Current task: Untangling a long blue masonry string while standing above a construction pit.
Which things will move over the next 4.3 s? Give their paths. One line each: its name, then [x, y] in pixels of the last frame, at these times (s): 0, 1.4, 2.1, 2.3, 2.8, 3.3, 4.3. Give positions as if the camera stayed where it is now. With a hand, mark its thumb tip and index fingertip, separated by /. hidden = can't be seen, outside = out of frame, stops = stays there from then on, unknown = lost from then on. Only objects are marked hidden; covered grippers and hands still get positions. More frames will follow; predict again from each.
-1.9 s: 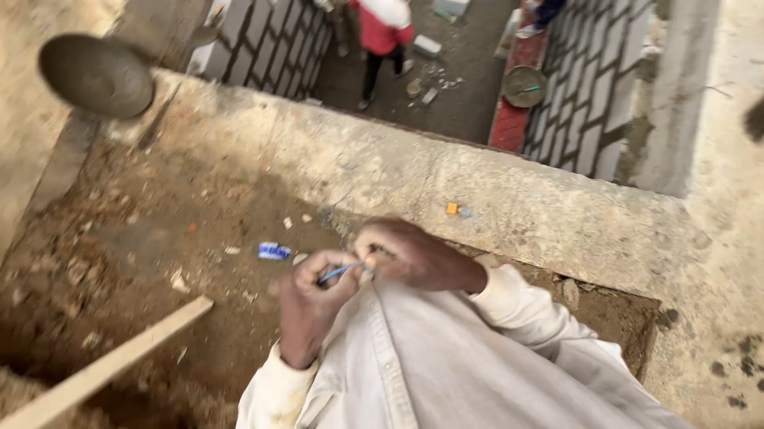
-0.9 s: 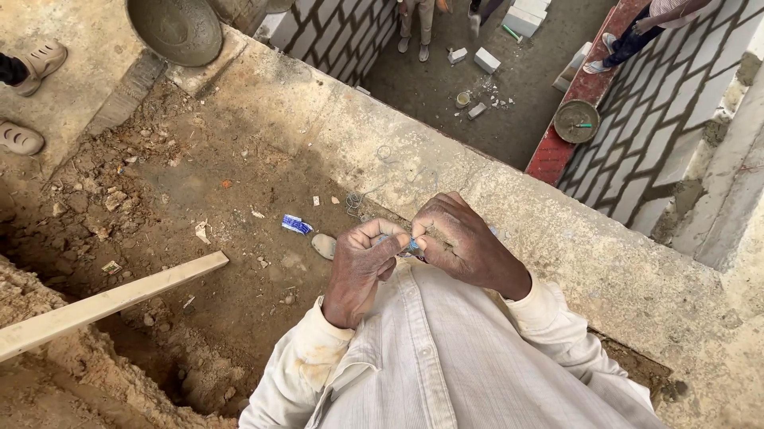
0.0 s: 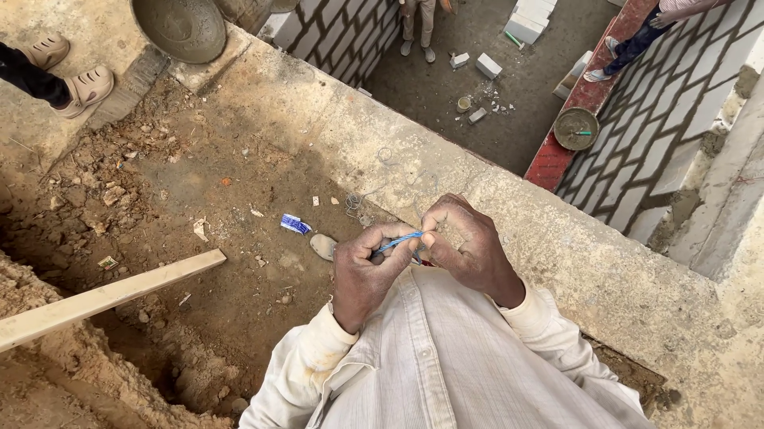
blue masonry string: [403, 240] [407, 224] [413, 226] [408, 240] [415, 239] [409, 231] [407, 226]
left hand: [415, 245]/[416, 236] [404, 235]/[404, 230] [406, 232]/[406, 226] [400, 228]/[411, 226] [414, 248]/[412, 241] [400, 275]/[426, 261] [390, 248]/[406, 231]
right hand: [422, 239]/[430, 230] [421, 236]/[421, 226] [421, 228]/[426, 219] [422, 239]/[425, 231] [425, 240]/[428, 234] [427, 240]/[408, 248] [424, 237]/[419, 242]

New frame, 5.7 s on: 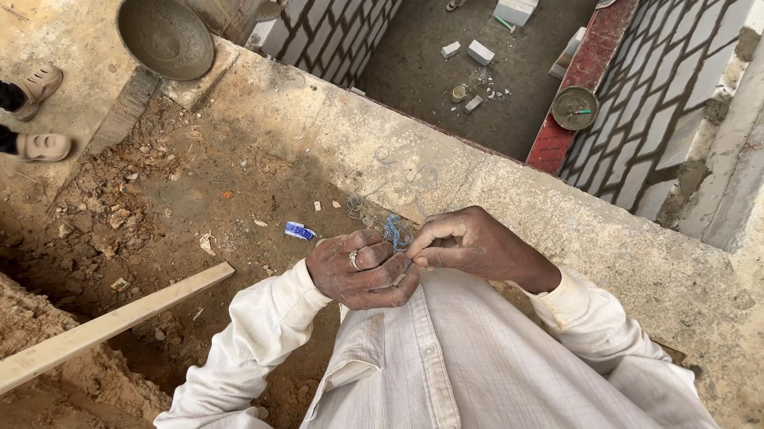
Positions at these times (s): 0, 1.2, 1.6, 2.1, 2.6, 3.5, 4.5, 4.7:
blue masonry string: [395, 234] [404, 238] [410, 249] [389, 251] [398, 228] [404, 229] [400, 226] [398, 232]
left hand: [403, 271]/[412, 276] [399, 258]/[403, 243] [402, 253]/[397, 241] [389, 237]/[385, 237] [395, 235]/[400, 228] [401, 239]/[401, 239] [395, 238]/[393, 229] [394, 239]/[393, 226]
right hand: [419, 262]/[414, 257] [418, 236]/[424, 247] [410, 234]/[414, 237] [396, 240]/[398, 232] [406, 223]/[410, 219] [417, 222]/[413, 220] [412, 222]/[409, 213] [417, 220]/[411, 209]

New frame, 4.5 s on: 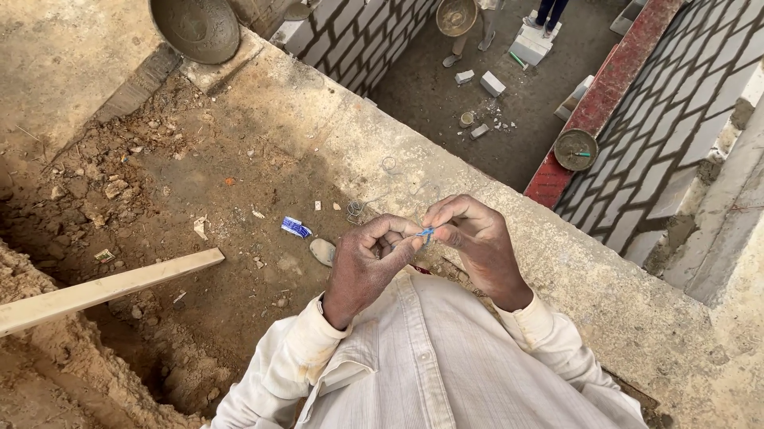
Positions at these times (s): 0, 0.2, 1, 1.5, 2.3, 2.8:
blue masonry string: [426, 234] [423, 239] [429, 248] [413, 251] [371, 203] [316, 166]
left hand: [418, 245]/[417, 235] [419, 246]/[419, 232] [421, 250]/[423, 246] [418, 256]/[414, 245] [382, 233]/[376, 216] [322, 173]/[320, 168]
right hand: [442, 232]/[438, 223] [447, 231]/[438, 219] [438, 241]/[437, 238] [427, 253]/[430, 247] [392, 231]/[393, 221] [322, 166]/[326, 155]

